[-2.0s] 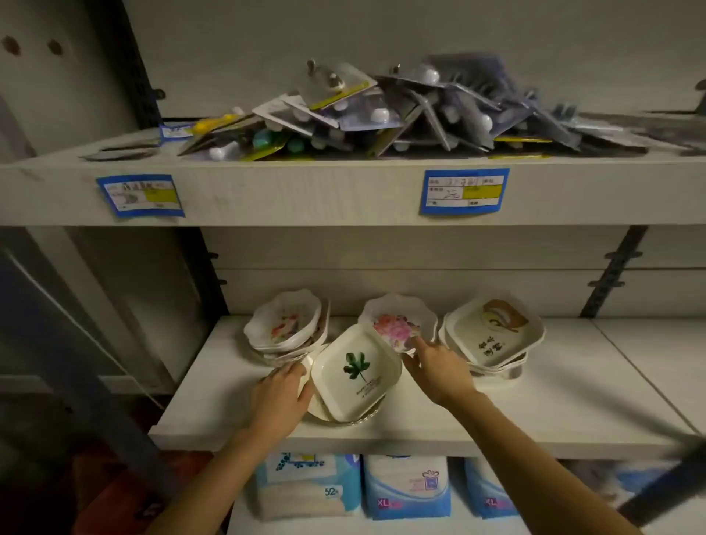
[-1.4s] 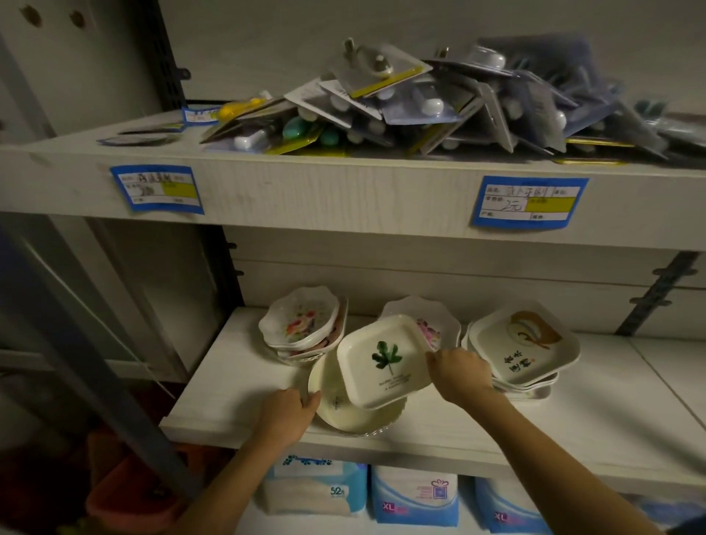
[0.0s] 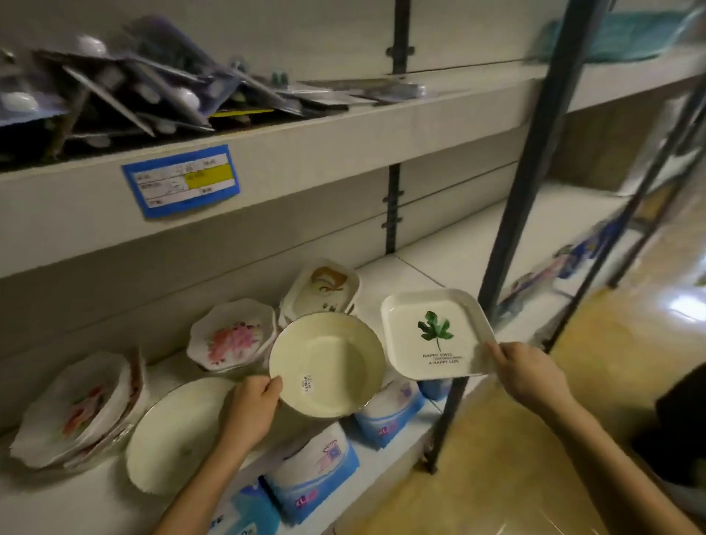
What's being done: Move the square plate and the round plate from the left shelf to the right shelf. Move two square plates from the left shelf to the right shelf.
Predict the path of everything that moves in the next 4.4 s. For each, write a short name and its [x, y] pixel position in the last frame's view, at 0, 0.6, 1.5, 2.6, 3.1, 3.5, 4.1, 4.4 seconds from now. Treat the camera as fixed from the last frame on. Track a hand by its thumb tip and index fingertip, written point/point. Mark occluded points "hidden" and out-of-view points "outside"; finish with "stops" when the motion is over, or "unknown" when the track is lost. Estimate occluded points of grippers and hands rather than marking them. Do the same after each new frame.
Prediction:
square plate with green leaf: [438, 333] [671, 317] [630, 226] [502, 225] [494, 223] stops
round cream plate: [328, 364] [525, 327] [538, 243] [465, 234] stops
left hand: [278, 374]/[276, 404] [490, 323]/[495, 346] [525, 249]/[544, 259] [471, 237]/[485, 241] [490, 244]/[500, 244] [514, 237]/[526, 236] [529, 300]/[536, 310] [510, 365]/[518, 375]
right hand: [484, 336]/[488, 368] outside [665, 227]/[663, 244] [531, 208]/[530, 221] [526, 208]/[527, 216] [533, 204]/[527, 209] [544, 250]/[535, 259] [528, 289]/[516, 295]

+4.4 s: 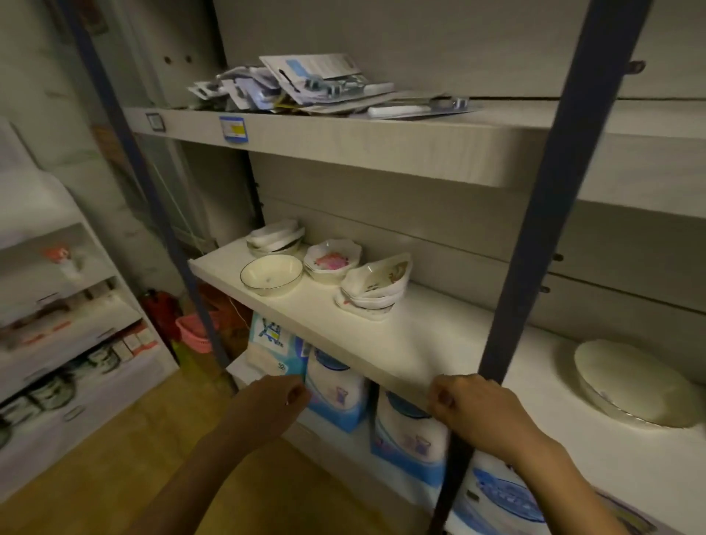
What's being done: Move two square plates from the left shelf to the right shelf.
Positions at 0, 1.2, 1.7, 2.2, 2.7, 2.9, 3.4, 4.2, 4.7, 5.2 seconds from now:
square plate with orange drawing and Chinese characters: [377, 276] [378, 280] [378, 271] [402, 276] [411, 282] [410, 287] [399, 361] outside outside outside
square Happy Easter owl plate: hidden hidden [332, 262] [358, 274] [367, 271] [360, 259] [355, 277] [474, 477] [665, 525] outside
left hand: [313, 387]/[307, 397] [303, 273]/[295, 280] [309, 267]/[298, 272] [351, 272]/[349, 274] [358, 271]/[351, 276] [356, 257]/[343, 268] [348, 271]/[329, 274] [447, 418]/[414, 426] [584, 450]/[550, 464] [647, 379]/[623, 397]
right hand: [419, 390]/[424, 395] [396, 266]/[408, 272] [400, 266]/[397, 275] [418, 287]/[414, 304] [429, 296]/[422, 314] [426, 306]/[414, 321] [400, 407]/[383, 418] outside outside outside

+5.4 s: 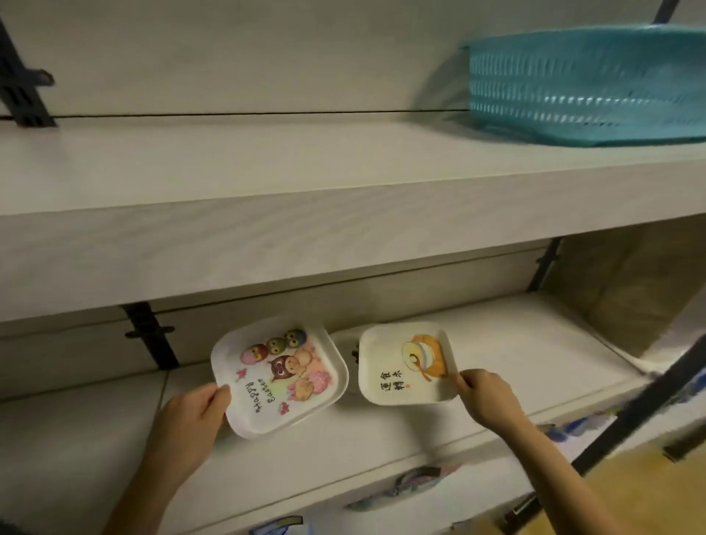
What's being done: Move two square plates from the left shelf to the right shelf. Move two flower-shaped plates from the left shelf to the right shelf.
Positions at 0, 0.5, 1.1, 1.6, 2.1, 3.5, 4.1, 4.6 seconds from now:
square plate with orange drawing and Chinese characters: [407, 363] [367, 349] [400, 342] hidden hidden hidden hidden hidden
square Happy Easter owl plate: [279, 375] [285, 365] [359, 345] [361, 351] [367, 347] stops
left hand: [223, 387]/[220, 414] [238, 386]/[247, 404] [323, 344]/[322, 365] [332, 341]/[326, 348] [307, 367]/[293, 383] outside outside outside
right hand: [452, 370]/[456, 396] [411, 353]/[408, 357] [438, 352]/[447, 364] [449, 354]/[456, 368] [397, 364]/[385, 360] outside outside outside

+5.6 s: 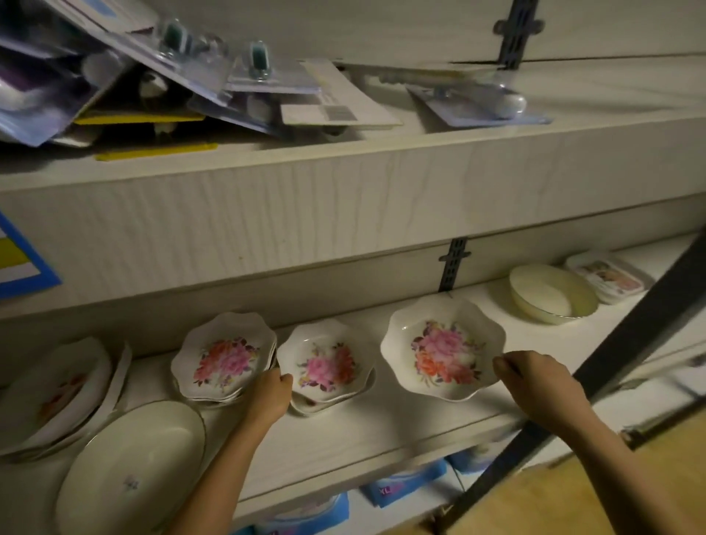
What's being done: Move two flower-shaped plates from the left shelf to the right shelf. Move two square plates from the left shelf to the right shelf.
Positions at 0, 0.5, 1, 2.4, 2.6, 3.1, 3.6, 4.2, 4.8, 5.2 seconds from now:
flower-shaped plate with pink flowers: [442, 347] [493, 403] [666, 503] outside outside outside [693, 263] outside outside hidden
flower-shaped plate with pink flowers: [325, 361] [343, 356] [472, 409] outside outside outside outside outside outside outside
left hand: [280, 380]/[283, 386] [294, 362]/[286, 376] [418, 385]/[405, 399] outside/[695, 340] outside/[694, 308] [685, 283]/outside [689, 284]/outside [682, 259]/[668, 271] outside/[680, 259] outside
right hand: [490, 357]/[489, 377] [553, 434]/[553, 475] outside outside outside outside [700, 260]/[694, 275] outside outside outside

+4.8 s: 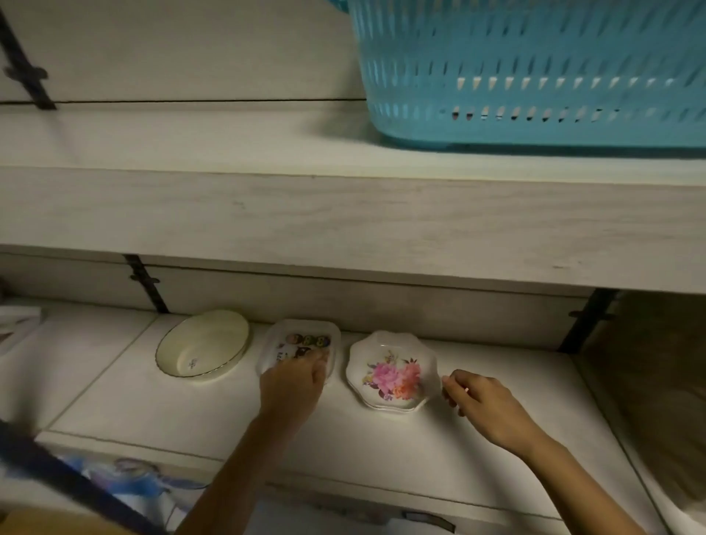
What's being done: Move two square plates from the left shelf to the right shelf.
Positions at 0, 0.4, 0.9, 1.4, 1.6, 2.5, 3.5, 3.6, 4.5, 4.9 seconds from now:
square plate with giraffe picture: [15, 327] [15, 327] [15, 327] [15, 327] [15, 327] [15, 327] outside outside outside outside
left hand: [320, 351]/[317, 357] [180, 398]/[170, 427] outside outside outside outside outside outside outside outside
right hand: [443, 376]/[444, 401] [296, 385]/[307, 406] outside/[8, 473] outside outside outside outside outside outside outside

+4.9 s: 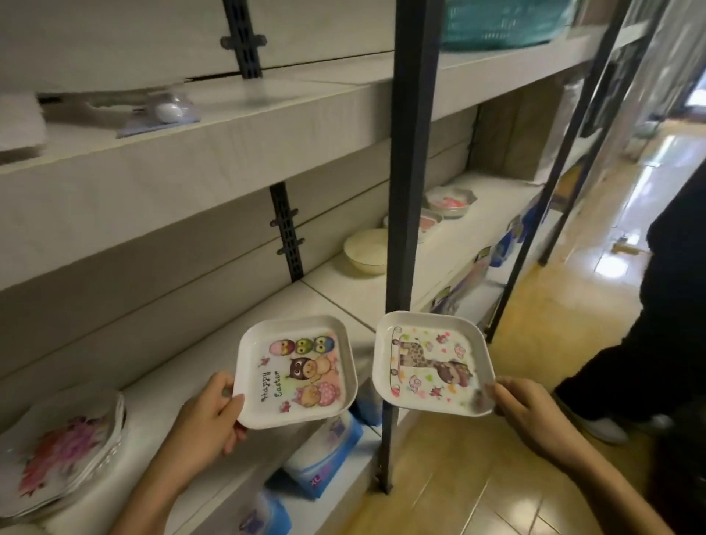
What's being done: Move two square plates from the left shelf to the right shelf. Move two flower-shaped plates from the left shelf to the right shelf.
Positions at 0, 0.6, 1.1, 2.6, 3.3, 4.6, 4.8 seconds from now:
square plate with giraffe picture: [432, 363] [590, 324] [583, 261] [427, 208] hidden hidden hidden
square Happy Easter owl plate: [295, 371] [499, 338] [521, 263] [448, 184] [443, 191] [474, 192] hidden
left hand: [242, 394]/[251, 392] [442, 363]/[449, 365] [474, 283]/[477, 285] [417, 222]/[418, 220] [412, 219]/[413, 221] [441, 351]/[428, 367] [423, 410]/[406, 431]
right hand: [481, 381]/[477, 408] [640, 338]/[656, 364] [622, 270]/[632, 290] [442, 193]/[455, 199] [467, 181]/[473, 185] [450, 289]/[443, 298] [439, 328]/[430, 335]

